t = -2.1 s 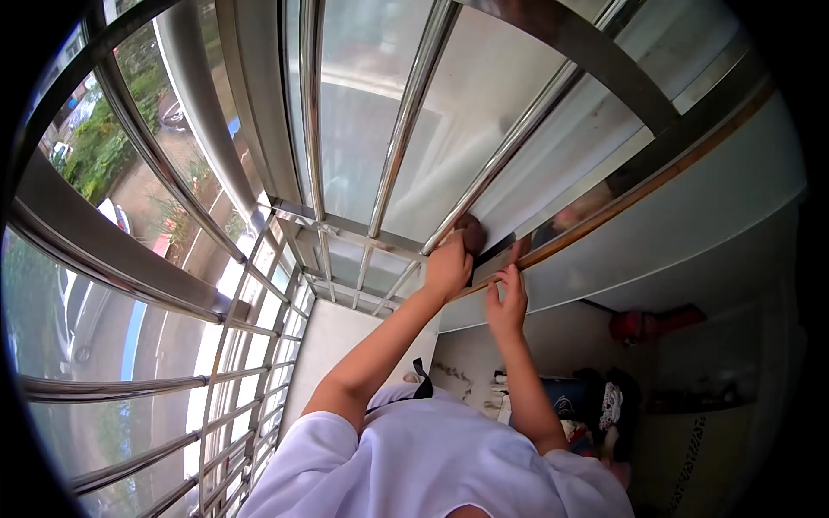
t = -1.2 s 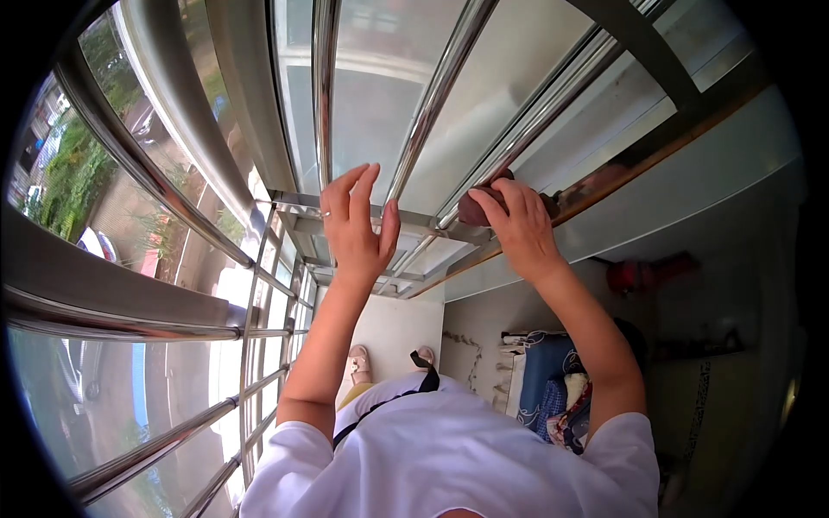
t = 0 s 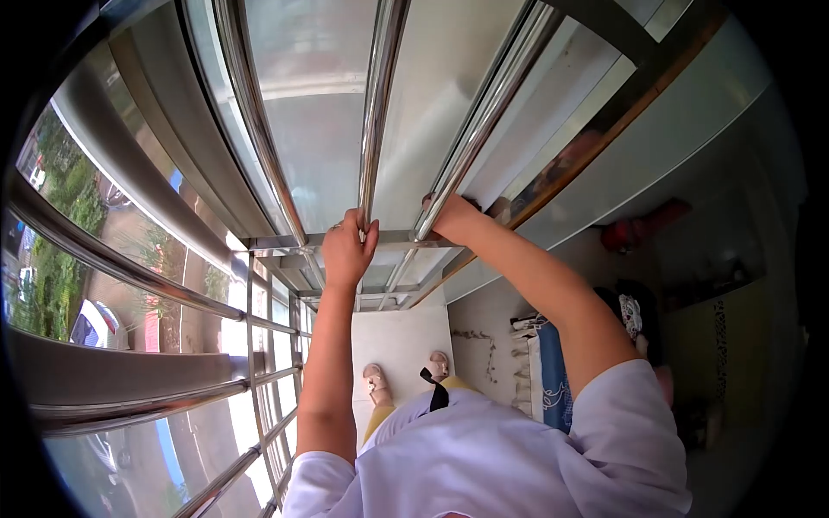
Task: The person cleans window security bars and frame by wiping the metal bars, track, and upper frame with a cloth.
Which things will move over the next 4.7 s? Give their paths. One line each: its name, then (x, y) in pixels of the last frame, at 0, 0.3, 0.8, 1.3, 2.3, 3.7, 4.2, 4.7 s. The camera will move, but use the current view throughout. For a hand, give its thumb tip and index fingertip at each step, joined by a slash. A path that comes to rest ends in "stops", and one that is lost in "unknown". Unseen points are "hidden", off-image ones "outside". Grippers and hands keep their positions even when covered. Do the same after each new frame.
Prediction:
dark brown cleaning cloth: (468, 206) (438, 235) (437, 234) (452, 212) (417, 265) (429, 253) (438, 212) hidden
left hand: (376, 225)/(362, 222) (374, 223)/(361, 222) (374, 220)/(359, 222) (374, 220)/(360, 223) (380, 223)/(363, 221) (445, 254)/(437, 243) (442, 240)/(434, 231) (433, 239)/(426, 229)
right hand: (431, 222)/(427, 214) (428, 222)/(429, 217) (405, 209)/(400, 209) (456, 244)/(448, 228) (436, 283)/(425, 257) (427, 258)/(428, 244) (421, 269)/(424, 247) (418, 261)/(419, 244)

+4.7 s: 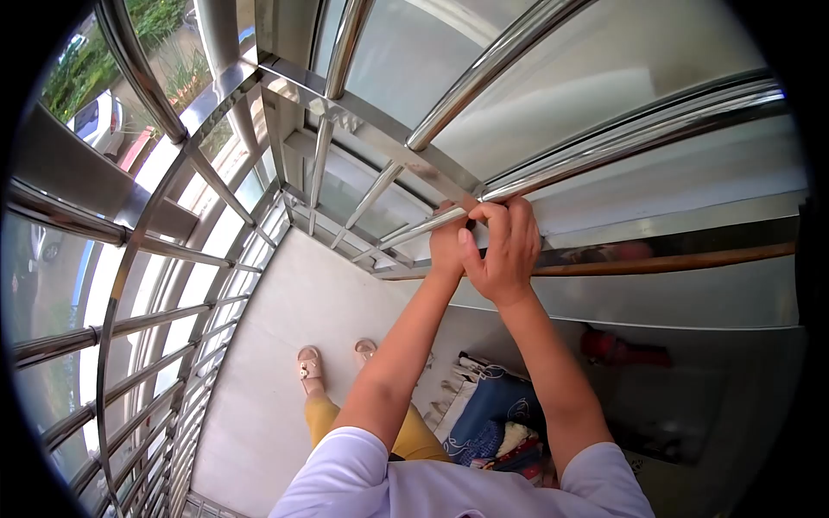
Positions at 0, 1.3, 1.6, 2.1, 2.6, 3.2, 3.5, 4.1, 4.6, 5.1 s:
dark brown cleaning cloth: hidden (442, 222) (425, 230) (432, 231) (420, 260) (394, 187) (403, 203) (400, 201) (418, 220) (388, 222)
left hand: (475, 224)/(474, 207) (438, 236)/(447, 215) (427, 238)/(420, 218) (433, 242)/(428, 220) (418, 282)/(420, 262) (388, 204)/(383, 180) (391, 215)/(390, 205) (393, 211)/(390, 186) (418, 226)/(411, 215) (388, 243)/(383, 224)

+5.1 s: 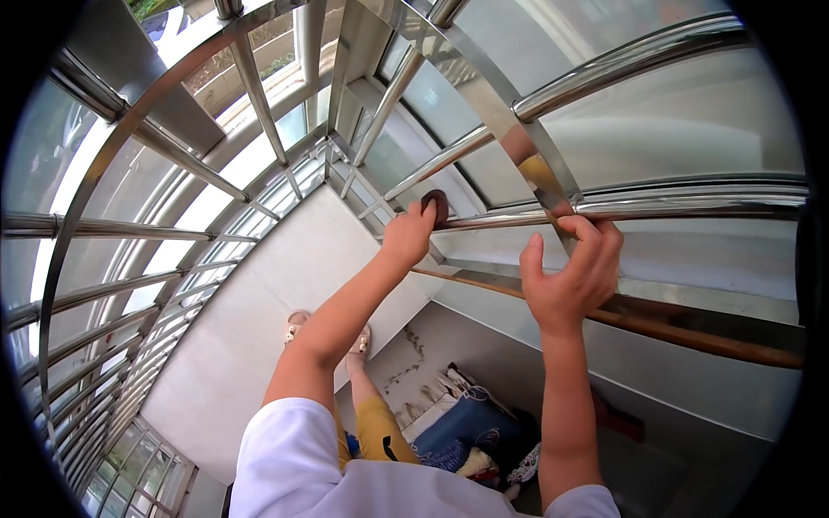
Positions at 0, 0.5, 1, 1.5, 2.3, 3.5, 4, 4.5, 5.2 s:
dark brown cleaning cloth: (435, 206) (416, 128) (420, 168) (330, 167) (354, 94) (375, 88) (389, 123) (377, 57) (397, 76)
left hand: (428, 228)/(429, 206) (399, 157)/(411, 121) (398, 181)/(420, 171) (336, 193)/(331, 163) (365, 110)/(373, 90) (377, 100)/(380, 81) (404, 129)/(400, 126) (383, 76)/(386, 61) (391, 70)/(396, 50)
right hand: (543, 235)/(567, 219) (544, 230)/(568, 218) (549, 232)/(568, 217) (415, 174)/(462, 143) (457, 118)/(445, 149) (455, 118)/(447, 143) stops

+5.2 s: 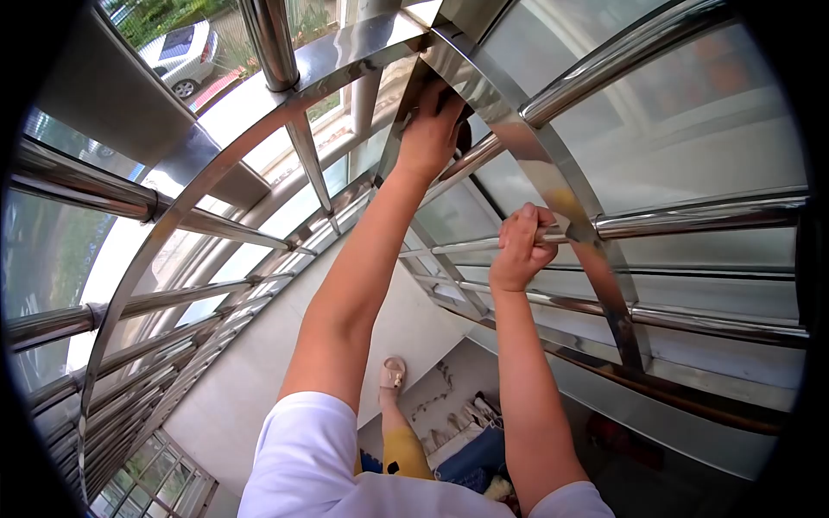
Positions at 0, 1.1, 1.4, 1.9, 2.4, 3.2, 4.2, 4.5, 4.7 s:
dark brown cleaning cloth: (459, 132) (386, 147) (380, 169) (376, 170) (393, 245) (335, 386) (414, 108) (420, 99) (428, 73)
left hand: (452, 124)/(458, 101) (401, 152)/(375, 133) (383, 174)/(358, 170) (380, 174)/(359, 169) (394, 244)/(381, 223) (346, 442)/(355, 407) unknown
right hand: (530, 205)/(518, 225) (533, 204)/(515, 231) (533, 203)/(515, 227) (531, 205)/(520, 219) (533, 207)/(513, 237) (346, 411)/(348, 345) (427, 106)/(438, 107) (423, 93)/(436, 92) (424, 83)/(438, 72)

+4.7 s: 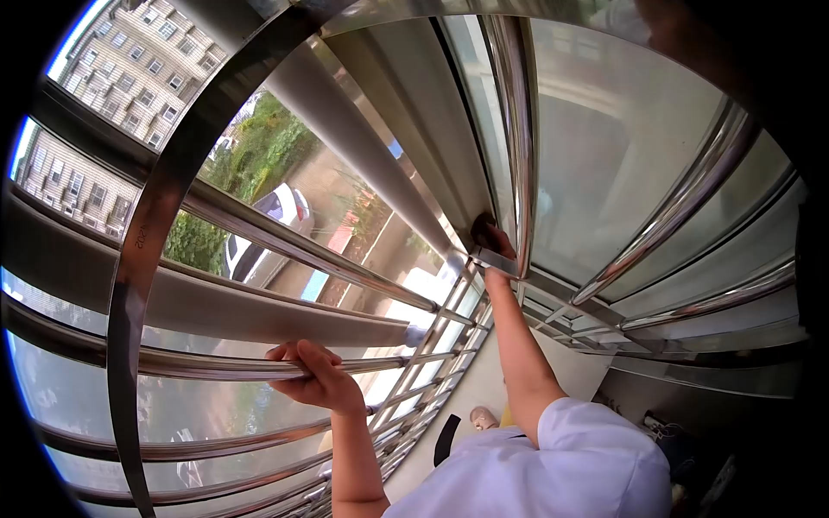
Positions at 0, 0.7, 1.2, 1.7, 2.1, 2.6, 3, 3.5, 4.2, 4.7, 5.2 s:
dark brown cleaning cloth: (483, 232) (483, 270) (486, 230) (485, 285) (480, 245) (483, 228) (482, 224) (459, 162) (465, 196) (476, 213) (448, 105)
left hand: (300, 340)/(281, 343) (303, 345)/(276, 343) (298, 343)/(278, 344) (304, 345)/(284, 348) (311, 343)/(297, 345) stops
right hand: (485, 239)/(488, 228) (495, 241)/(498, 234) (485, 230)/(489, 219) (487, 282)/(498, 270) (460, 266)/(474, 241) (483, 216)/(496, 214) (478, 206)/(486, 209) (459, 153)/(478, 139) (462, 197)/(471, 172) (473, 203)/(488, 196) (447, 118)/(467, 82)

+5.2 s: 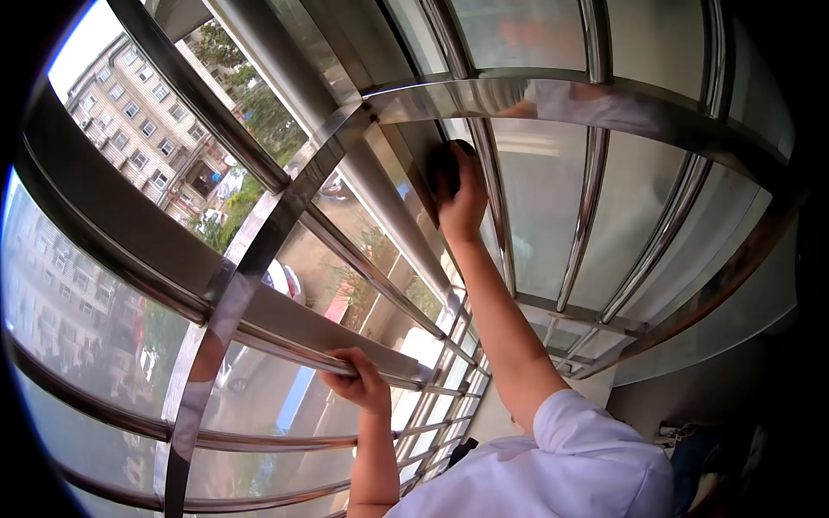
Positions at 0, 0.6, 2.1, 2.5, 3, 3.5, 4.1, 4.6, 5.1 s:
dark brown cleaning cloth: (444, 167) (473, 257) (407, 147) (373, 40) (399, 91) (450, 219) (368, 10) (376, 36) outside
left hand: (352, 350)/(343, 355) (351, 351)/(342, 356) (361, 247)/(350, 246) (367, 247)/(345, 245) (370, 249)/(347, 245) (375, 250)/(342, 242) (370, 265)/(308, 207) (269, 135)/(174, 122) (284, 132)/(174, 128)
right hand: (443, 176)/(455, 150) (471, 251)/(483, 247) (414, 130)/(409, 105) (366, 64)/(361, 27) (404, 126)/(397, 102) (454, 228)/(455, 199) (334, 15)/outside outside/(335, 33) unknown

